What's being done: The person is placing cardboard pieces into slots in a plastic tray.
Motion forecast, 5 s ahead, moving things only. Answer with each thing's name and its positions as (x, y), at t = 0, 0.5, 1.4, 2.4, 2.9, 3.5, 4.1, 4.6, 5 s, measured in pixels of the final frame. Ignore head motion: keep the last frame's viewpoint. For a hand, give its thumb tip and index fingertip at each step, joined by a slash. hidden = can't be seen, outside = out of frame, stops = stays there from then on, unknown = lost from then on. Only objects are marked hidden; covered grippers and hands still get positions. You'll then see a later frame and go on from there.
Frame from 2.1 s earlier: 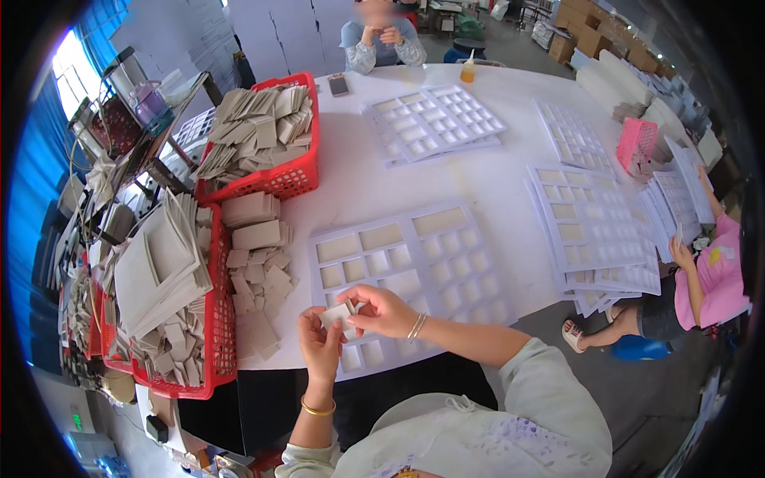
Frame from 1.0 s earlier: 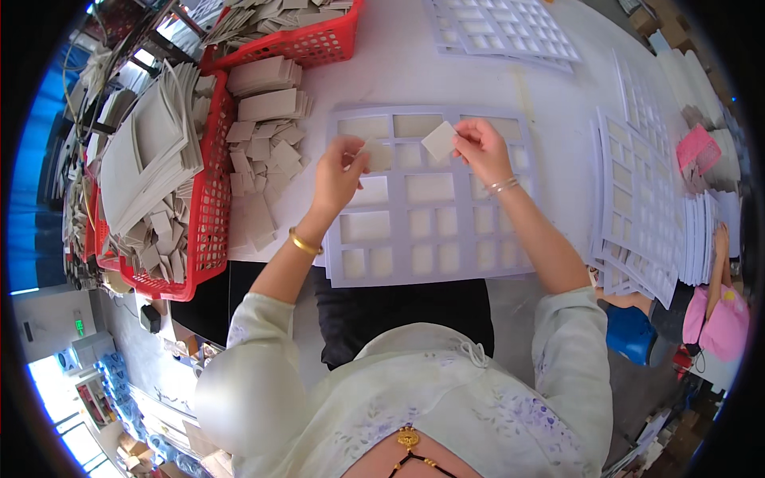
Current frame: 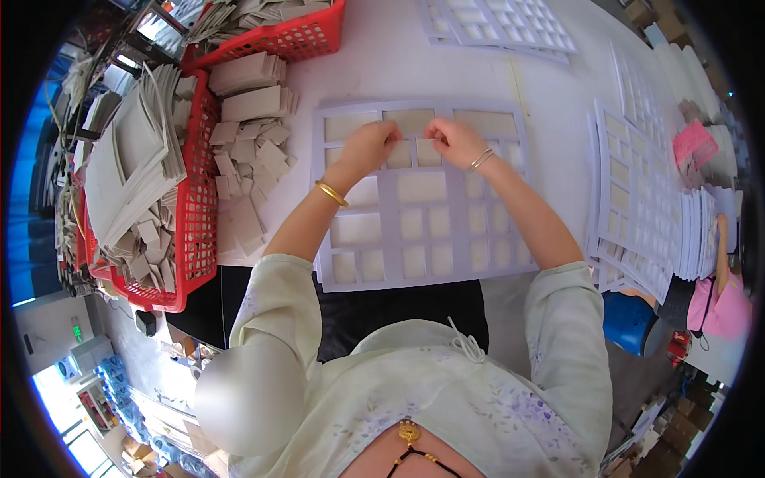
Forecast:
left hand: (392, 141)/(393, 137) (385, 171)/(395, 166) (159, 261)/(144, 252) (169, 259)/(168, 257) (169, 260)/(168, 260) (172, 255)/(171, 253) (175, 253)/(173, 251) (157, 245)/(157, 242) (260, 234)/(240, 227)
right hand: (434, 143)/(430, 137) (442, 165)/(432, 165) (412, 162)/(412, 161) (398, 172)/(401, 169) (402, 168)/(401, 165) (452, 142)/(437, 126) (442, 142)/(425, 133) (413, 149)/(395, 138) (335, 175)/(322, 165)

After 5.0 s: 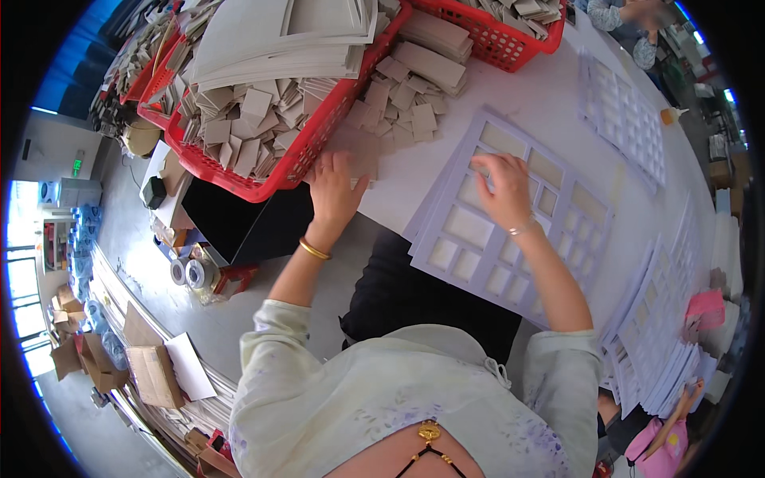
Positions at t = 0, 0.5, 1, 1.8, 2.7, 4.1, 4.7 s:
rectangular grey cardboard piece: hidden hidden (483, 156) (476, 192) (480, 197) stops
rectangular grey cardboard piece: hidden hidden (369, 165) (391, 162) (476, 232) stops
small grey cardboard piece: hidden hidden hidden (426, 122) (426, 122) (416, 129) (477, 176)
left hand: (365, 178)/(351, 159) (383, 181)/(356, 159) (384, 182)/(356, 159) (384, 187)/(372, 160) (445, 236)/(465, 224) (382, 166)/(374, 145) (387, 160)/(381, 146)
right hand: (478, 174)/(474, 159) (374, 164)/(376, 139) (495, 157)/(503, 139) (493, 198)/(498, 190) (500, 228)/(503, 221) (427, 127)/(424, 113) (483, 182)/(489, 180)

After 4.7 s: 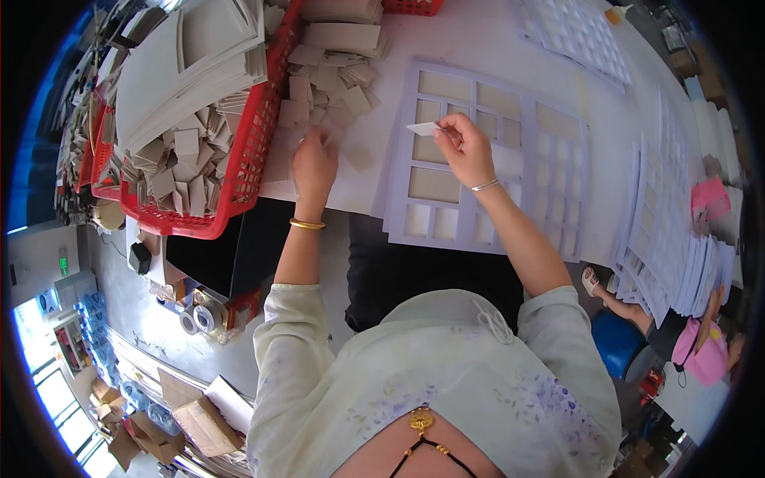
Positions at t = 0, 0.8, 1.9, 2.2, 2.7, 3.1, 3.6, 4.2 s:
white plastic slotted tray: (496, 161) (496, 161) (496, 161) (496, 161) (497, 162) (500, 164) (576, 175) (657, 235)
small grey cardboard piece: (423, 129) (447, 225) (443, 224) (444, 220) (446, 227) stops
left hand: (334, 145)/(324, 133) (399, 206)/(400, 194) (401, 238)/(418, 229) (403, 235)/(418, 221) (407, 240)/(393, 192) (396, 234)/(383, 187) (380, 233)/(373, 185) (383, 235)/(377, 187)
right hand: (435, 133)/(440, 129) (452, 219)/(451, 211) (454, 239)/(444, 225) (452, 231)/(445, 218) (565, 245)/(582, 240) (588, 245)/(583, 237) (650, 250)/(644, 235) (672, 259)/(672, 265)

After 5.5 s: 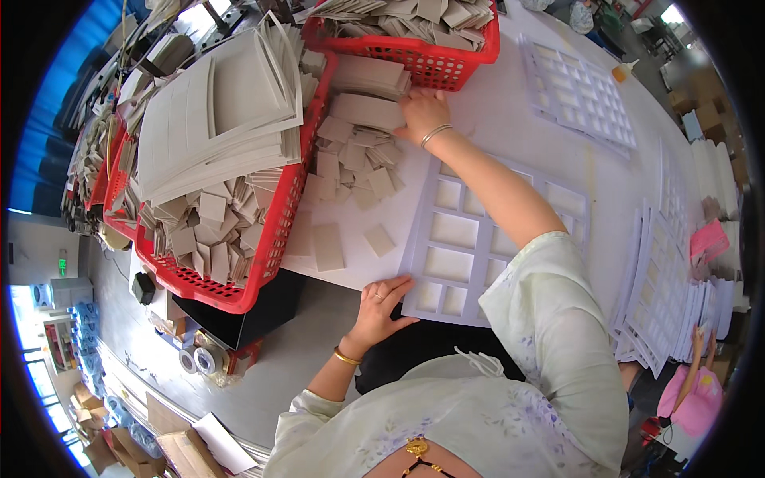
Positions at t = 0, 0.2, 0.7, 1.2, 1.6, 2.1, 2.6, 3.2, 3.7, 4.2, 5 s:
long grey cardboard piece: (366, 112) (386, 114) (558, 187) (562, 199) stops
small grey cardboard piece: hidden hidden hidden hidden hidden hidden hidden hidden hidden (493, 149) (466, 201)
left hand: (414, 320)/(412, 282) (413, 321)/(412, 282) (404, 318)/(403, 281) (400, 317)/(400, 280) (399, 316)/(398, 280) (412, 318)/(409, 278) (216, 237)/(211, 238) (229, 252)/(214, 247) (182, 217)/(170, 217) (169, 234)/(156, 223) (438, 183)/(437, 178)
right hand: (401, 131)/(405, 106) (417, 135)/(423, 109) (576, 206)/(579, 183) (578, 218)/(578, 196) (572, 222)/(562, 211) (558, 201)/(554, 202) (334, 175)/(330, 170) (246, 223)/(246, 217) (244, 172)/(252, 165) (501, 153)/(509, 133) (473, 197)/(468, 190)

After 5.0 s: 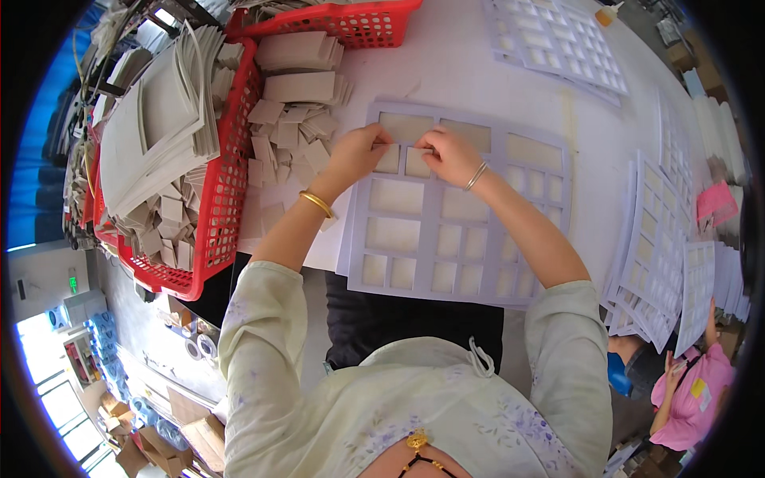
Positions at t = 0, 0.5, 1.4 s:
left hand: (385, 146)/(384, 141) (376, 165)/(383, 163) (190, 243)/(190, 220)
right hand: (426, 157)/(420, 149) (425, 178)/(421, 174) (223, 203)/(217, 199)

